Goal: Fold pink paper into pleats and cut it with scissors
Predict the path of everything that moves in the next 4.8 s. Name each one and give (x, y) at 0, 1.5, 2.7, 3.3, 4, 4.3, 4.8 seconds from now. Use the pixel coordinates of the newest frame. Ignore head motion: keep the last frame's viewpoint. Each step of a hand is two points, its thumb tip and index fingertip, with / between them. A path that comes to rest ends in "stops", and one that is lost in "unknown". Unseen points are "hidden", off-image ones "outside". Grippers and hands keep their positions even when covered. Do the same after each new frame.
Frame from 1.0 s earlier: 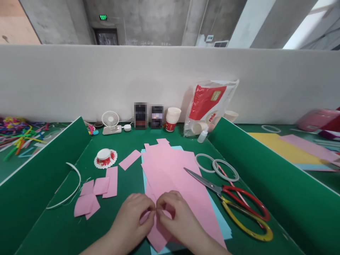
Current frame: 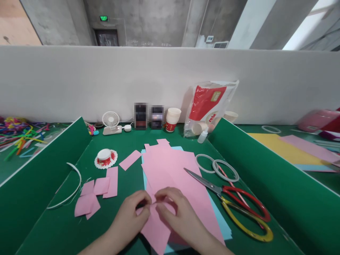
pink paper square: (155, 225) (151, 204) (156, 228) (145, 225) (130, 233) (133, 212) (150, 187)
left hand: (148, 204)/(151, 209) (158, 203)/(161, 193) (149, 210)/(153, 219) (147, 193)/(150, 201) (135, 178)/(139, 181) (124, 170)/(127, 171) (142, 187)/(143, 177)
right hand: (162, 204)/(157, 197) (160, 199)/(156, 190) (161, 212)/(156, 219) (161, 198)/(156, 190) (141, 244)/(132, 217) (156, 203)/(150, 208) (168, 189)/(165, 181)

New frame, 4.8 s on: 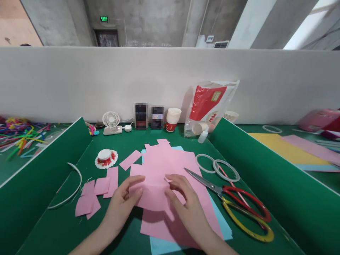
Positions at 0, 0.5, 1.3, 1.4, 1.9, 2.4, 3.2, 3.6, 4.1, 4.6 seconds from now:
pink paper square: (150, 187) (153, 192) (153, 198) (154, 202) (154, 207) (155, 205) (158, 207) (155, 198) (154, 192) (155, 186)
left hand: (143, 187)/(144, 177) (146, 195)/(147, 191) (149, 203)/(152, 200) (150, 202)/(153, 200) (150, 204)/(154, 206) (149, 202)/(150, 197) (147, 198)/(146, 197) (144, 192)/(142, 191) (148, 201)/(145, 189) (146, 197)/(149, 189)
right hand: (169, 188)/(165, 180) (167, 192)/(165, 179) (163, 196)/(162, 197) (164, 195)/(163, 196) (163, 203)/(159, 189) (166, 196)/(164, 188) unknown

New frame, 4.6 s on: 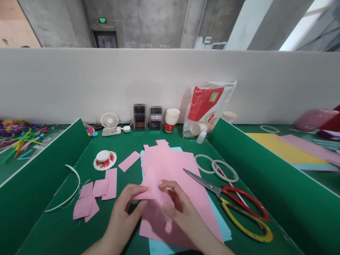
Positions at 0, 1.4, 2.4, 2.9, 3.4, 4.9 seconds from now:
pink paper square: (154, 188) (153, 206) (150, 209) (149, 210) (150, 208) (155, 222)
left hand: (144, 199)/(147, 191) (147, 202)/(148, 200) (149, 205)/(151, 201) (154, 204)/(152, 200) (154, 208)/(154, 199) (154, 214)/(155, 220)
right hand: (161, 204)/(161, 190) (164, 195)/(165, 177) (162, 201)/(156, 205) (161, 201)/(159, 209) (162, 199)/(160, 207) (157, 202)/(157, 212)

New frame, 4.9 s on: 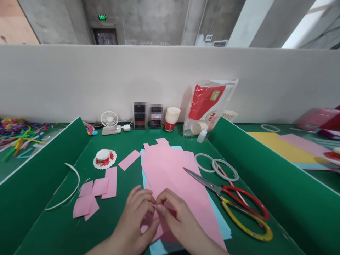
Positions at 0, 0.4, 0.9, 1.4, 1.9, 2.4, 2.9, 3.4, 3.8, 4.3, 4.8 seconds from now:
pink paper square: (155, 221) (157, 223) (156, 205) (158, 205) (153, 201) (153, 202) (154, 209) (154, 208) (158, 199) (157, 202) (154, 205)
left hand: (154, 213)/(155, 219) (153, 215)/(156, 220) (148, 203)/(148, 207) (149, 208)/(150, 213) (149, 207)/(152, 212) (150, 210)/(153, 215) (146, 211)/(157, 214) (147, 203)/(152, 205) (144, 203)/(150, 207) (146, 209)/(153, 213) (148, 206)/(151, 210)
right hand: (157, 201)/(157, 211) (157, 203)/(158, 209) (163, 197)/(167, 188) (163, 195)/(162, 189) (156, 202)/(158, 202) (159, 207)/(157, 210) (161, 207)/(157, 213) (161, 203)/(155, 207) (162, 201)/(163, 191) (160, 206)/(158, 189) (158, 208)/(156, 206)

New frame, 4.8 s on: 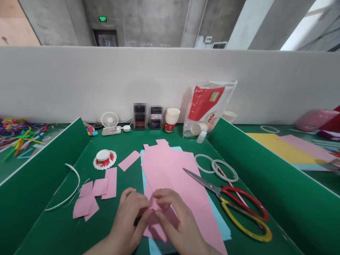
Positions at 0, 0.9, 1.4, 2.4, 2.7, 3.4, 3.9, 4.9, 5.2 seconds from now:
pink paper square: (154, 206) (154, 205) (157, 222) (159, 227) (157, 224) (159, 228) (155, 223) (154, 222) (155, 225)
left hand: (148, 206)/(151, 210) (150, 211)/(155, 213) (148, 210)/(156, 212) (155, 217)/(156, 227) (151, 221)/(154, 229) (155, 218)/(158, 217) (153, 212)/(153, 218) (152, 213)/(153, 222) (150, 219)/(157, 224)
right hand: (158, 208)/(156, 207) (164, 213)/(154, 213) (158, 206)/(154, 210) (160, 212)/(161, 223) (167, 213)/(160, 220) (160, 210)/(159, 218) (155, 213)/(155, 216) (158, 211)/(155, 220) (160, 216)/(154, 224)

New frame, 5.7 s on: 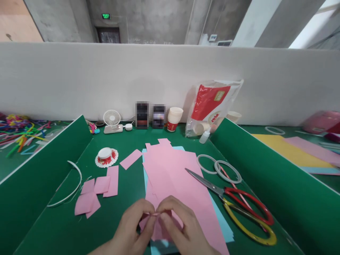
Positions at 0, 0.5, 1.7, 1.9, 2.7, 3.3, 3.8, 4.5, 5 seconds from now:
pink paper square: (156, 221) (154, 215) (158, 214) (158, 213) (155, 213) (155, 214) (153, 223) (156, 197) (153, 198)
left hand: (153, 214)/(157, 220) (152, 205)/(153, 211) (155, 205)/(154, 203) (154, 201)/(152, 209) (154, 204)/(154, 213) (156, 206)/(152, 223) (155, 204)/(153, 216) (157, 208)/(154, 204) (158, 202)/(153, 201)
right hand: (162, 213)/(157, 219) (159, 209)/(154, 207) (164, 200)/(162, 187) (162, 198)/(158, 190) (159, 204)/(153, 209) (159, 199)/(160, 209) (156, 206)/(158, 216) (166, 190)/(167, 199) (150, 207)/(154, 208)

